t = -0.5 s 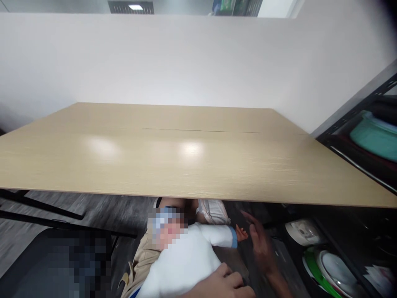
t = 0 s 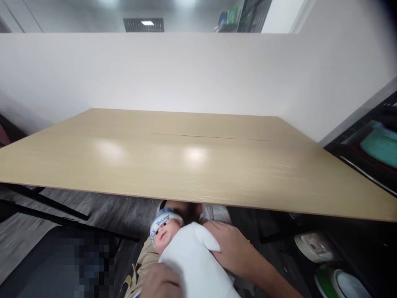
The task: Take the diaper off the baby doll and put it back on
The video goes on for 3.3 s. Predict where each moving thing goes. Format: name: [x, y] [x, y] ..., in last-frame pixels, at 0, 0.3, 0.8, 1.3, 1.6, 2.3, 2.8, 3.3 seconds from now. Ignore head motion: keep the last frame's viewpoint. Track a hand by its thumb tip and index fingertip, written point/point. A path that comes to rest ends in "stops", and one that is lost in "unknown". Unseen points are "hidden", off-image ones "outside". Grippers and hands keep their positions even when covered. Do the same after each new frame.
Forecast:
baby doll in white outfit and blue hat: [197, 277] [180, 280] [208, 233] [200, 195] [198, 167] [199, 135] [197, 131] [197, 130]
right hand: [211, 245]/[204, 241] [202, 256]/[193, 241] [238, 201]/[234, 191] [231, 182]/[233, 180] [226, 164]/[227, 162] [220, 135]/[222, 129] [221, 134]/[223, 129] [222, 137]/[231, 129]

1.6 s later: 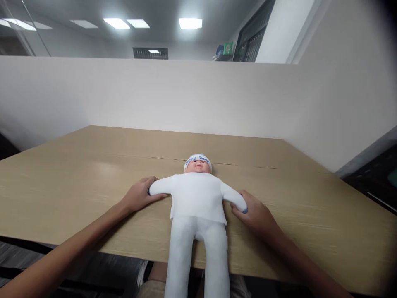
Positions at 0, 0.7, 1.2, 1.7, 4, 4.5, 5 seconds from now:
baby doll in white outfit and blue hat: [198, 209] [199, 161] [198, 156] stops
white disposable diaper: outside outside outside outside outside [197, 252] [201, 247]
left hand: [166, 194]/[160, 185] [175, 156]/[170, 150] [172, 156]/[170, 149] [170, 159]/[164, 147] unknown
right hand: [233, 203]/[234, 200] [223, 161]/[225, 155] [223, 159]/[225, 154] [225, 164]/[234, 154] unknown

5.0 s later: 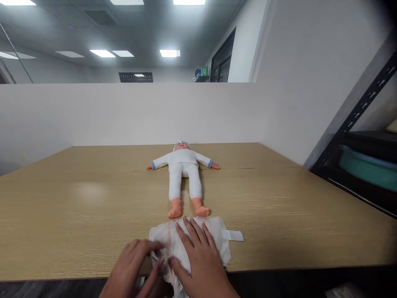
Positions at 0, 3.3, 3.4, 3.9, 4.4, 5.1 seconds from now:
baby doll in white outfit and blue hat: [183, 164] [179, 163] [179, 164] [179, 165] [182, 181] [182, 181]
white disposable diaper: [189, 248] [180, 192] [180, 192] [180, 192] [180, 192] [180, 168]
left hand: [158, 251]/[165, 241] [164, 193]/[173, 182] [158, 199]/[170, 188] [151, 204]/[170, 194] [172, 201]/[172, 194] [174, 152]/[175, 160]
right hand: [173, 257]/[174, 224] [199, 185]/[189, 179] [203, 192]/[190, 186] [205, 193]/[190, 190] [191, 204]/[185, 189] [187, 156]/[186, 161]

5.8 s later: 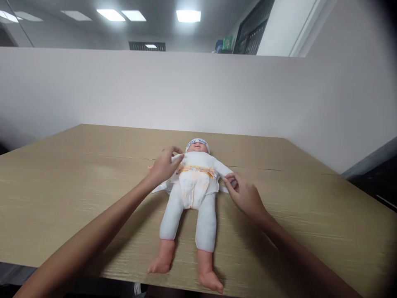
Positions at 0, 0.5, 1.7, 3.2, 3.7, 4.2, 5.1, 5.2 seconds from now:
left hand: [186, 155]/[184, 156] [216, 182]/[213, 171] [216, 185]/[212, 170] [170, 182]/[162, 182] [168, 169]/[157, 176] [183, 156]/[184, 164] [174, 178]/[175, 179] [181, 200]/[181, 202]
right hand: [225, 179]/[226, 180] [225, 187]/[231, 190] unknown

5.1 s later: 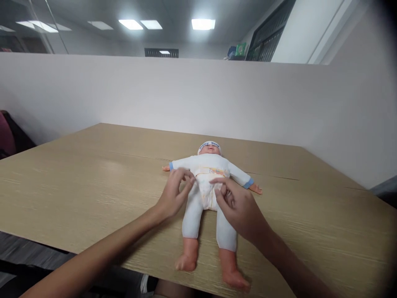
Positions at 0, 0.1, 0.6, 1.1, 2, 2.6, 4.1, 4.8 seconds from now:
left hand: [192, 179]/[193, 181] [200, 201]/[199, 204] [208, 199]/[198, 199] [207, 195]/[202, 196] [204, 192]/[194, 182] [203, 187]/[202, 188] [191, 186]/[189, 182] [188, 164]/[187, 157]
right hand: [217, 189]/[209, 185] [216, 210]/[212, 210] [213, 203]/[217, 207] [213, 200]/[215, 198] [221, 193]/[225, 194] [218, 192]/[219, 195] [238, 202]/[237, 193] [229, 169]/[230, 163]

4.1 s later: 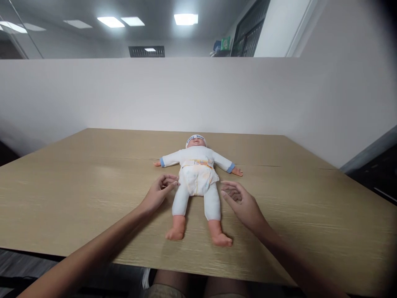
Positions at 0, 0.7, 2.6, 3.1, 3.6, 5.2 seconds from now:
baby doll in white outfit and blue hat: [197, 169] [198, 170] outside outside outside outside
white disposable diaper: [197, 178] [197, 178] outside outside outside hidden
left hand: [177, 181]/[177, 178] [177, 161]/[176, 155] unknown
right hand: [222, 191]/[221, 183] [217, 162]/[217, 156] outside outside outside unknown

